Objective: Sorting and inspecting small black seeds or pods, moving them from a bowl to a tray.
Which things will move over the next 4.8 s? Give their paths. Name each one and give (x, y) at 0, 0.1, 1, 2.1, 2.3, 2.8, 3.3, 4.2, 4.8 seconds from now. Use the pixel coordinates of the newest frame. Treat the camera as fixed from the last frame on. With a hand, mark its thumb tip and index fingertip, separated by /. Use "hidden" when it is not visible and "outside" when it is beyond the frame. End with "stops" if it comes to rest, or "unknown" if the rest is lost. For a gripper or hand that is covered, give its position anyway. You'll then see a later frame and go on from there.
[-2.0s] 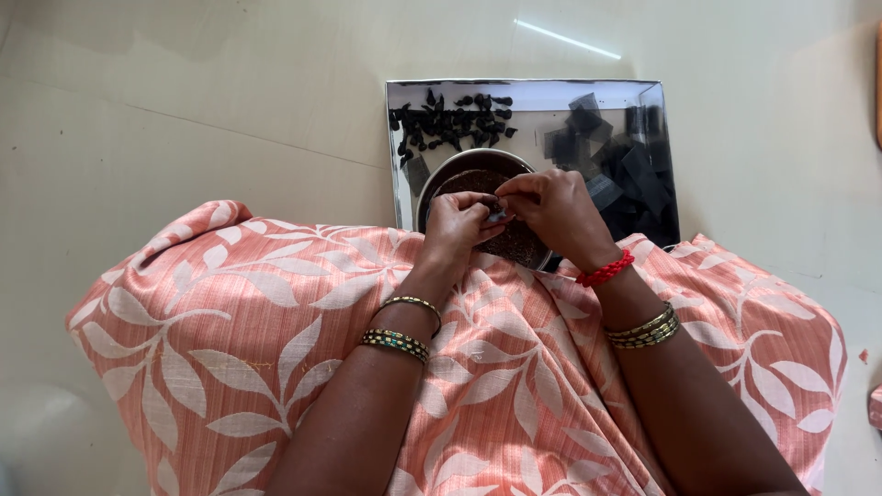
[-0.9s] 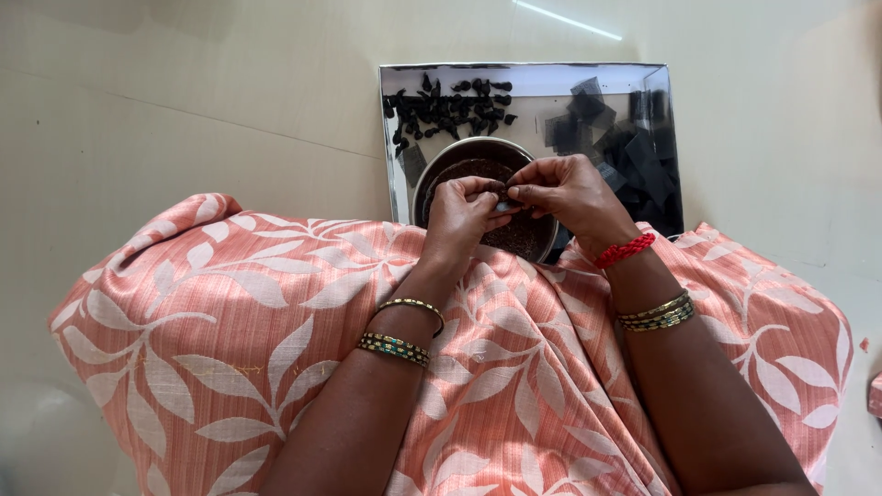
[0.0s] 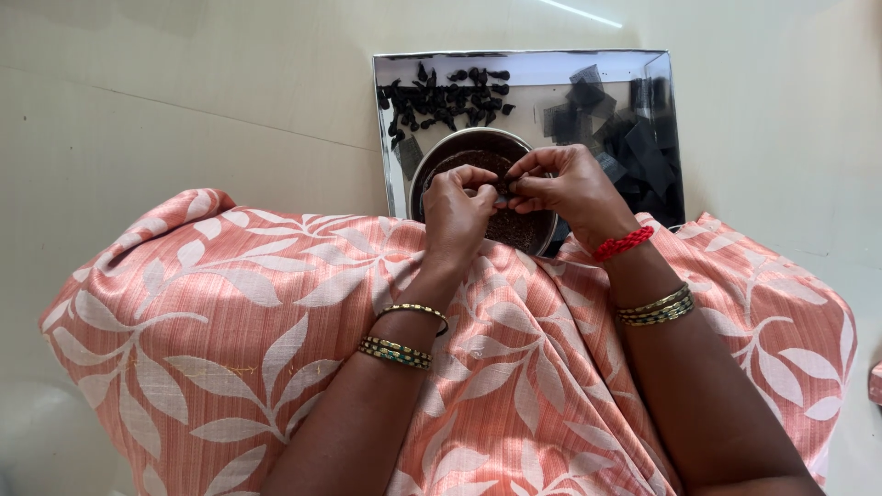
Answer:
small black fabric seed bundle: (502, 190) (503, 189) (503, 190) (517, 188) (519, 192) (519, 195) (528, 203) (528, 196) (520, 194)
left hand: (490, 184)/(494, 179) (493, 186)/(497, 182) (494, 189)/(494, 187) (507, 189)/(511, 188) (505, 191)/(511, 192) (506, 191)/(517, 188) (519, 205)/(524, 195) (521, 200)/(524, 189) (512, 196)/(518, 192)
right hand: (513, 180)/(507, 181) (514, 183)/(508, 182) (508, 200)/(505, 185) (522, 195)/(510, 184) (517, 202)/(508, 187) (525, 196)/(523, 190) (532, 199)/(527, 198) (538, 191)/(533, 192) (526, 195)/(521, 197)

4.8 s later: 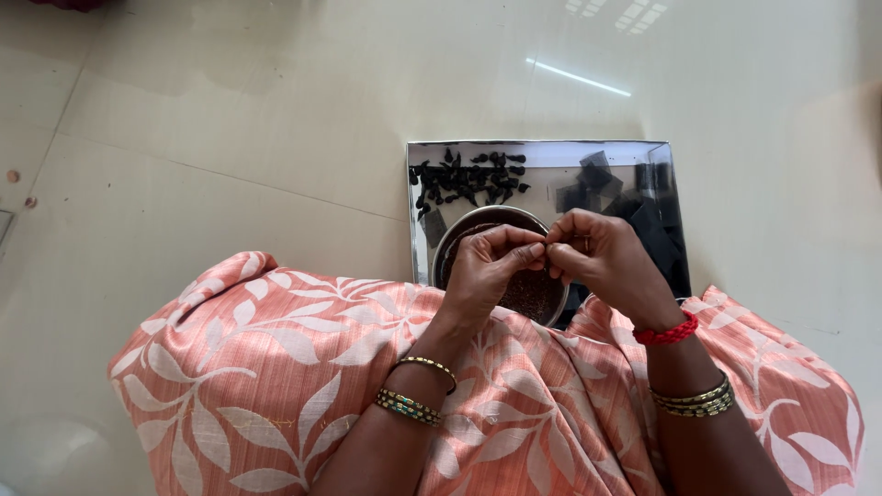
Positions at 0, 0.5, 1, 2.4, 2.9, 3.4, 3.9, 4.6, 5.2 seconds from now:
left hand: (538, 247)/(543, 242) (537, 241)/(544, 220) (537, 241)/(547, 233) (544, 251)/(551, 236) (534, 239)/(544, 243) (541, 249)/(549, 240) (538, 241)/(545, 237) stops
right hand: (552, 247)/(547, 248) (563, 239)/(559, 237) (555, 246)/(549, 245) (560, 243)/(556, 244) (548, 251)/(558, 242) (559, 237)/(555, 242) (546, 245)/(554, 237) stops

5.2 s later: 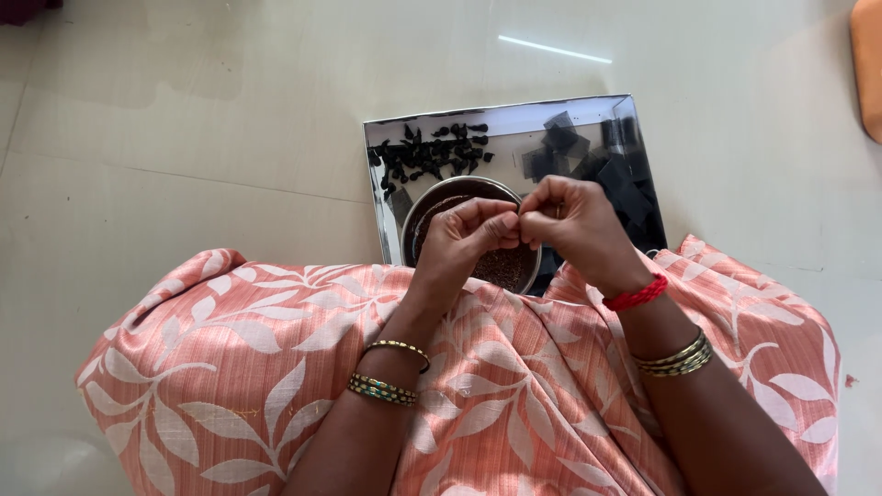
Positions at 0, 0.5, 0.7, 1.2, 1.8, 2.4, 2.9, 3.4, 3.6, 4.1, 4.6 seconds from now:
small black fabric seed bundle: (520, 216) (518, 217) (516, 210) (511, 211) (513, 220) (526, 201) hidden hidden hidden (553, 151) (553, 151)
black mesh fabric square: hidden hidden hidden hidden hidden hidden hidden (558, 154) (542, 152) (504, 209) (492, 194)
left hand: (507, 218)/(518, 214) (508, 222)/(515, 208) (497, 212)/(504, 201) (500, 217)/(508, 206) (503, 226)/(510, 216) (502, 244)/(499, 228) (508, 254)/(508, 243) (518, 283)/(514, 270) (499, 221)/(497, 209) (497, 202)/(504, 202) (483, 199)/(490, 200)
right hand: (522, 216)/(523, 217) (528, 208)/(526, 213) (543, 187)/(530, 189) (521, 216)/(515, 212) (522, 222)/(527, 215) (520, 206)/(524, 202) (564, 133)/(570, 124) (562, 134)/(566, 133) (545, 124)/(547, 123) (517, 183)/(504, 181) (508, 195)/(503, 189)

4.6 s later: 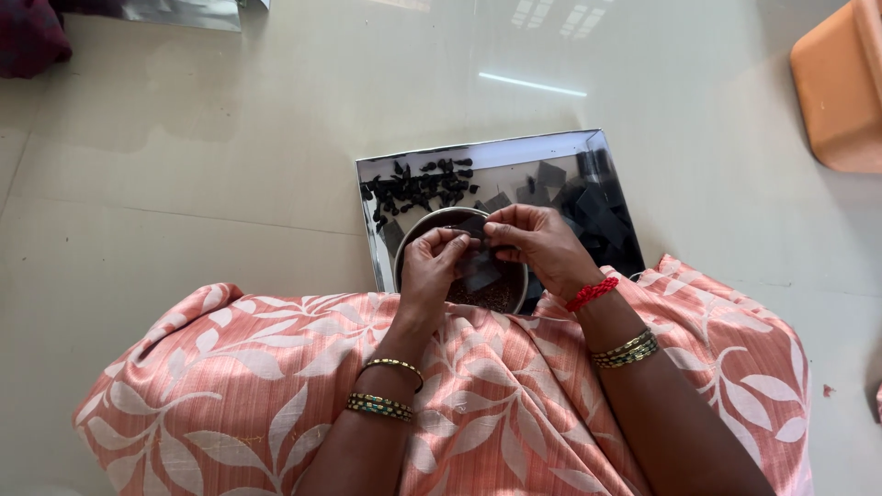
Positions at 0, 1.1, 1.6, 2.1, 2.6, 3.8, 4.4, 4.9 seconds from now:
black mesh fabric square: (473, 231) (469, 250) (468, 259) (472, 263) (472, 259) (442, 248) (460, 263) (460, 262)
black mesh fabric square: (480, 270) (497, 259) (604, 227) (561, 239) (574, 239) hidden hidden hidden
left hand: (465, 236)/(472, 237) (462, 244)/(464, 241) (469, 258)/(473, 251) (472, 263)/(476, 258) (476, 259)/(480, 256) (438, 239)/(442, 237) (445, 255)/(457, 249) (456, 257)/(469, 253)
right hand: (488, 232)/(483, 226) (501, 255)/(500, 248) (609, 214)/(611, 206) (561, 236)/(569, 229) (575, 228)/(574, 228) (471, 299)/(466, 285) (481, 250)/(474, 251) (478, 255)/(468, 246)

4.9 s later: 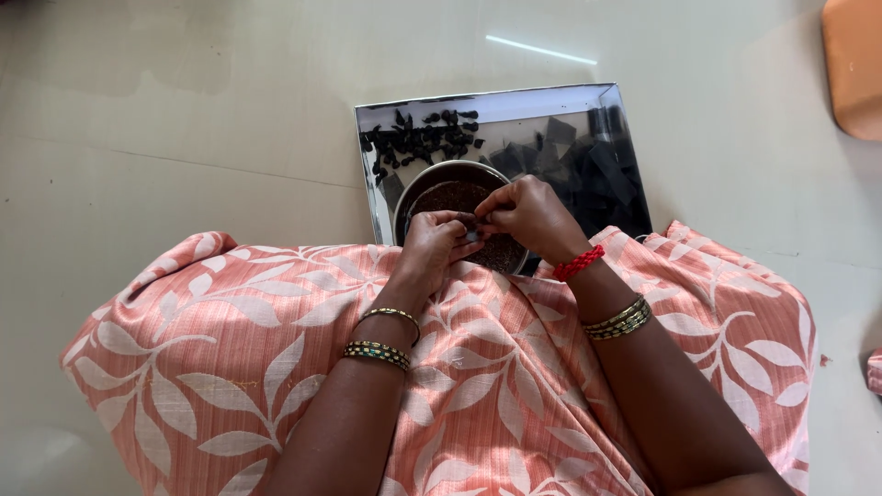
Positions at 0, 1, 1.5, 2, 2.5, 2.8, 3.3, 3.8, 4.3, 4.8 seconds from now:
black mesh fabric square: (469, 229) (479, 224) (481, 220) (478, 219) (475, 214) (476, 214) (474, 216) (477, 212) (479, 201) (484, 196)
left hand: (464, 225)/(477, 221) (471, 216)/(484, 213) (465, 211)/(478, 213) (465, 210)/(473, 213) (463, 209)/(476, 203) (464, 209)/(476, 204) (462, 206)/(472, 206) (462, 206)/(471, 203) (464, 197)/(475, 197) (471, 185)/(482, 187)
right hand: (487, 222)/(477, 212) (490, 210)/(490, 209) (493, 211)/(488, 206) (488, 211)/(485, 204) (487, 210)/(479, 209) (491, 213)/(479, 209) (489, 217)/(477, 209) (488, 223)/(474, 204) (493, 201)/(484, 197) (496, 188)/(488, 191)

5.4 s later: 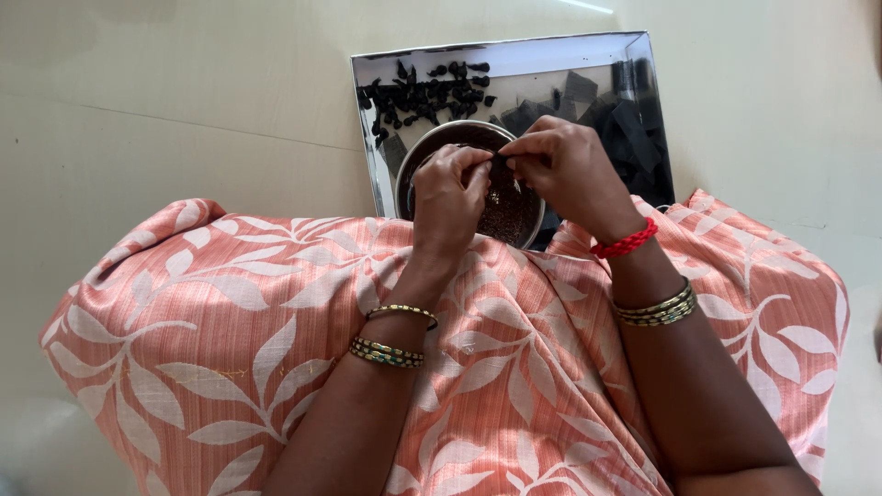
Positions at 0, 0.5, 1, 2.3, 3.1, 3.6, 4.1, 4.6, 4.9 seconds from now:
black mesh fabric square: (498, 160) (500, 168) (498, 169) (496, 163) (507, 161) (504, 162) (515, 177) (514, 176) (522, 179)
left hand: (488, 162)/(489, 154) (493, 168)/(493, 161) (495, 171)/(490, 168) (492, 162)/(487, 145) (509, 174)/(507, 155) (495, 167)/(498, 158) (499, 176)/(508, 172) (509, 186)/(513, 175) (515, 185)/(515, 177)
right hand: (511, 163)/(501, 151) (512, 169)/(508, 158) (505, 175)/(506, 162) (501, 170)/(493, 159) (521, 155)/(519, 149) (514, 170)/(500, 157) (521, 188)/(514, 171) (519, 177)/(514, 179) (527, 166)/(522, 171)

